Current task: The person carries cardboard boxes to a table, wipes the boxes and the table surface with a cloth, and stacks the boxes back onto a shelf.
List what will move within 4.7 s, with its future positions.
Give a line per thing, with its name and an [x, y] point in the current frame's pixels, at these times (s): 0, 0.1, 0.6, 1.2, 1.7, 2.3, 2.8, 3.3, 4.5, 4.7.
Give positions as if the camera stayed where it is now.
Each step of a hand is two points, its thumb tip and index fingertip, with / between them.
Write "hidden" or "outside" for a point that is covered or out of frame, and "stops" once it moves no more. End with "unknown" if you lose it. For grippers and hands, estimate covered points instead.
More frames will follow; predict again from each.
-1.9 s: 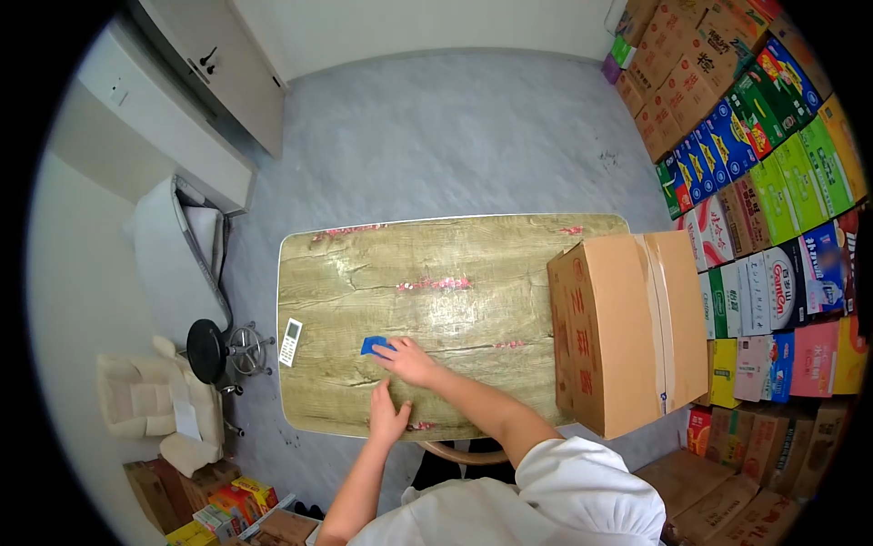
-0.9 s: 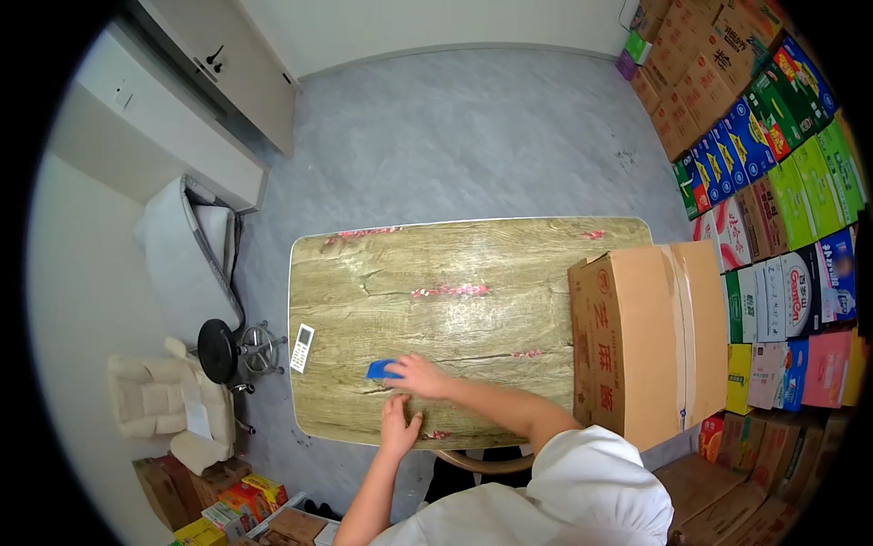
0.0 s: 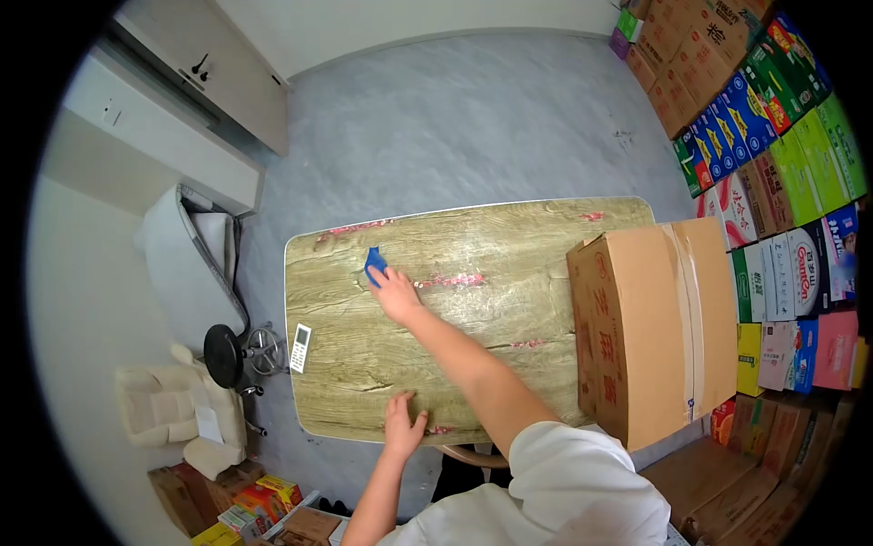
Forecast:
blue cleaning cloth: [375, 263] [396, 258] [442, 298] [544, 395] [654, 402] [710, 310] [713, 304] [546, 348] [609, 385] [621, 399]
taped cardboard box with plain top: [655, 328] [655, 328] [655, 328] [655, 328] [655, 328] [653, 320] [644, 329] [461, 389] [433, 381] [433, 381]
left hand: [424, 414]/[411, 395] [426, 417]/[413, 398] [447, 448]/[431, 431] [487, 486]/[471, 472] [550, 494]/[538, 480] [606, 415]/[612, 384] [587, 410]/[590, 384] [414, 478]/[414, 449] [494, 453]/[475, 448] [587, 436]/[573, 431]
right hand: [384, 290]/[375, 277] [400, 287]/[394, 278] [443, 319]/[443, 313] [546, 417]/[543, 405] [651, 417]/[650, 410] [709, 318]/[704, 310] [718, 312]/[690, 304] [540, 375]/[534, 348] [626, 403]/[615, 397] [640, 408]/[625, 407]

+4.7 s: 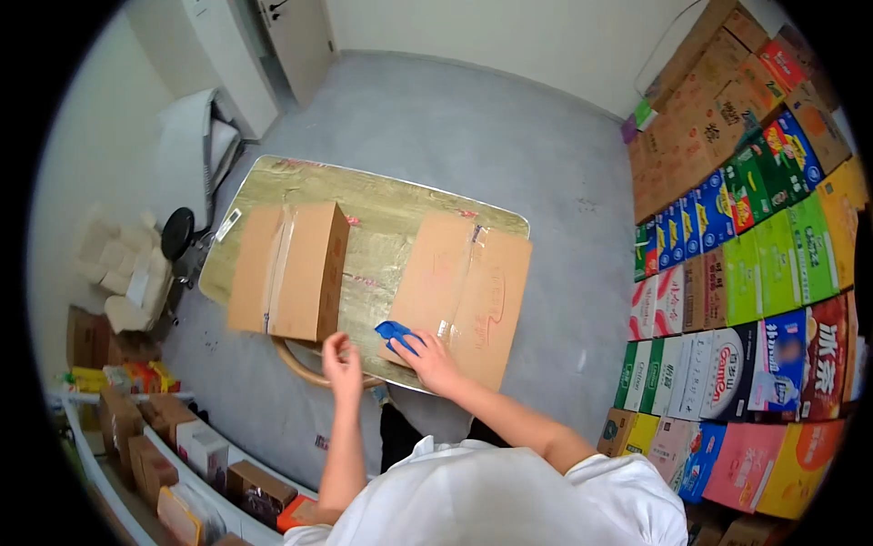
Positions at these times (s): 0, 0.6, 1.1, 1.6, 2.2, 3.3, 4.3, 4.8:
blue cleaning cloth: [396, 333] [391, 339] [447, 223] [405, 369] [477, 238] [479, 358] [523, 245] [512, 293]
left hand: [354, 348]/[344, 335] [389, 392]/[376, 382] [471, 384]/[454, 379] [488, 395]/[464, 395] [490, 385]/[466, 382] [501, 396]/[476, 400] [502, 367]/[475, 362] [488, 379]/[466, 353]
right hand: [416, 359]/[395, 342] [418, 361]/[392, 355] [459, 232]/[443, 216] [438, 380]/[415, 381] [497, 254]/[482, 239] [514, 350]/[494, 354] [522, 249]/[514, 240] [511, 301]/[505, 294]

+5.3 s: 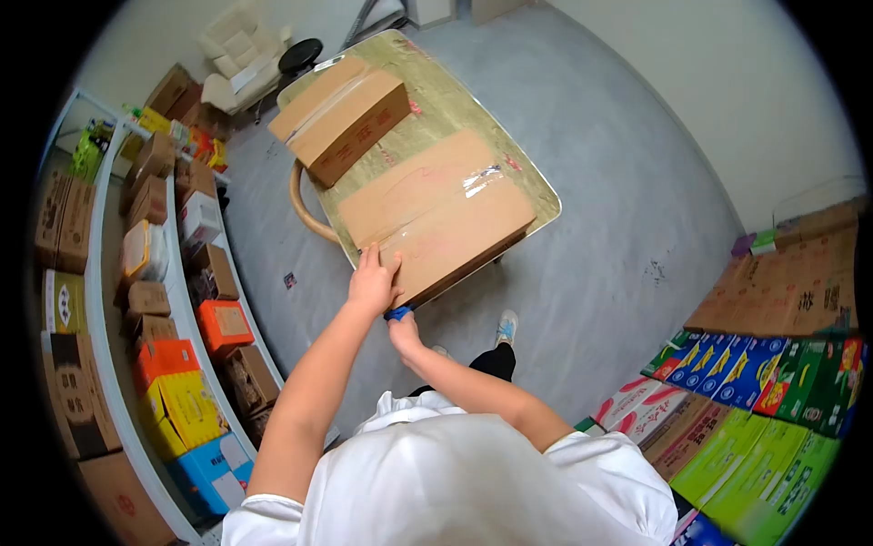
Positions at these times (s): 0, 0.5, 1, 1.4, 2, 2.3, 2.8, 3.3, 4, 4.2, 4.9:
blue cleaning cloth: [397, 313] [484, 258] [536, 221] [515, 186] [512, 215] [482, 162] [479, 169] [484, 144] [332, 231] [332, 234] [339, 212]
left hand: [398, 294]/[399, 255] [397, 294]/[399, 256] [396, 293]/[398, 255] [411, 294]/[398, 254] [463, 247]/[442, 189] [462, 248]/[442, 189] [464, 245]/[443, 189] [463, 241]/[440, 188] [345, 266]/[328, 243] [358, 265]/[343, 231] [342, 219]/[339, 207]
right hand: [391, 320]/[398, 313] [485, 257]/[483, 252] [535, 226]/[534, 214] [519, 187]/[512, 178] [517, 213]/[508, 210] [487, 159]/[482, 158] [482, 166]/[477, 167] [486, 151]/[485, 142] [347, 236]/[344, 221] [355, 250]/[345, 234] unknown

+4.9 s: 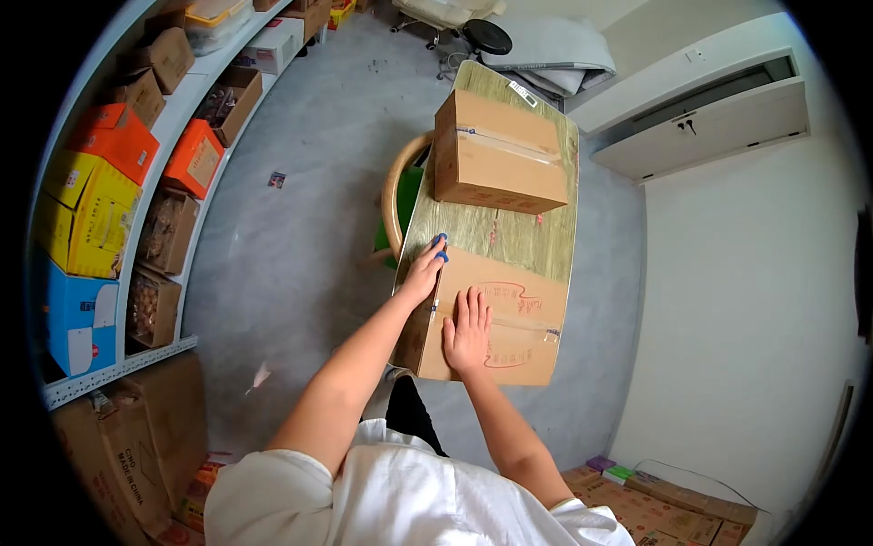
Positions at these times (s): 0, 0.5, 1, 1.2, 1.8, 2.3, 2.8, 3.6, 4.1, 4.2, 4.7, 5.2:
blue cleaning cloth: [441, 247] [428, 289] [412, 326] [408, 349] [404, 357] [478, 283] [500, 261] [473, 259] [544, 278] [533, 274] [476, 265] [557, 320]
left hand: [441, 258]/[443, 240] [430, 302]/[427, 279] [411, 338]/[412, 323] [409, 355]/[410, 339] [410, 353]/[403, 337] [479, 288]/[467, 264] [477, 311]/[470, 269] [479, 313]/[470, 269] unknown

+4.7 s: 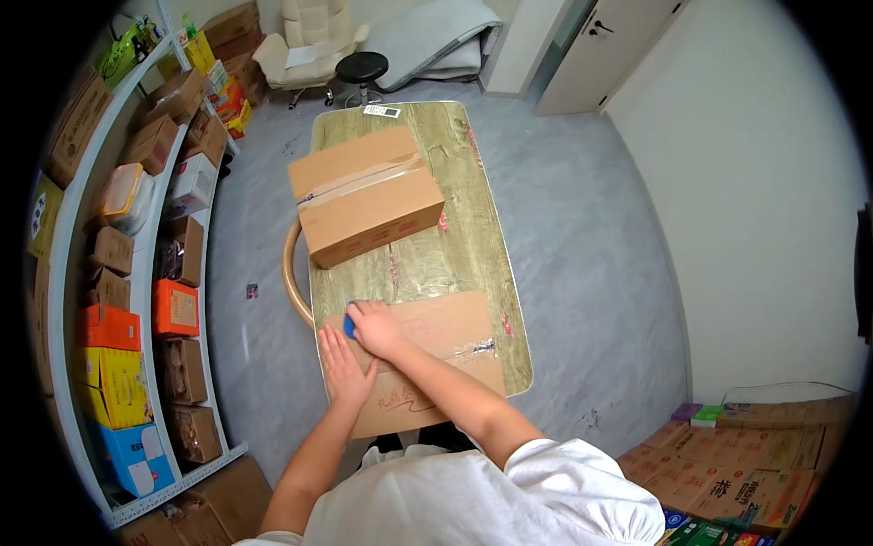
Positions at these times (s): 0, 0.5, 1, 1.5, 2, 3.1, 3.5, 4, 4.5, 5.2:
blue cleaning cloth: [351, 322] [496, 326] [500, 267] [452, 101] [446, 117] [386, 274] [318, 329] [372, 272] [516, 255] [353, 320]
cardboard box with red script on top: [416, 362] [412, 364] [407, 315] [358, 153] [364, 163] stops
left hand: [376, 362]/[337, 330] [347, 375]/[324, 360] [337, 347]/[317, 322] [303, 195]/[275, 173] [307, 195]/[271, 177] [312, 428]/[306, 418] [323, 435]/[317, 425] [359, 405]/[355, 397] [381, 382]/[376, 374] [322, 434]/[319, 424]
right hand: [355, 328]/[352, 313] [499, 325]/[500, 317] [494, 269]/[496, 261] [442, 101]/[458, 103] [446, 113]/[447, 111] [392, 286]/[385, 266] [313, 339]/[313, 326] [378, 292]/[367, 283] [506, 274]/[507, 253] [359, 342]/[353, 323]

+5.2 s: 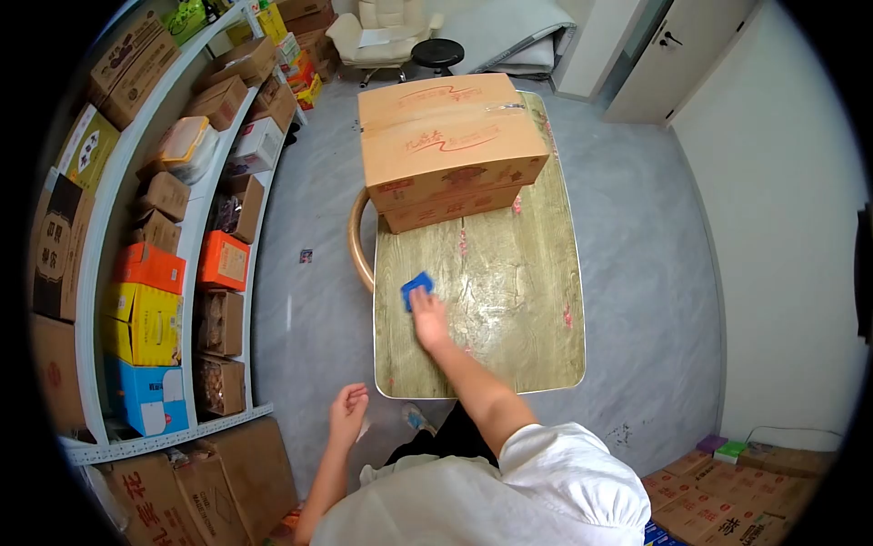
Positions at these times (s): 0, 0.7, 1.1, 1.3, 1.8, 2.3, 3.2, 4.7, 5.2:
blue cleaning cloth: [416, 288] [452, 305] [584, 317] [583, 318] [463, 327] [375, 368] [589, 356] [423, 382] [588, 367]
left hand: [365, 397]/[363, 387] [357, 407]/[355, 398] [416, 376]/[415, 366] [428, 373]/[426, 362] [350, 417]/[349, 406] [315, 443]/[313, 433] [430, 416]/[429, 404] [348, 443]/[347, 433] [434, 411]/[432, 402]
right hand: [418, 311]/[415, 290] [458, 329]/[447, 314] [585, 334]/[587, 316] [580, 335]/[586, 318] [454, 347]/[456, 331] [383, 387]/[376, 374] [589, 371]/[591, 362] [429, 394]/[423, 382] [588, 382]/[592, 366]

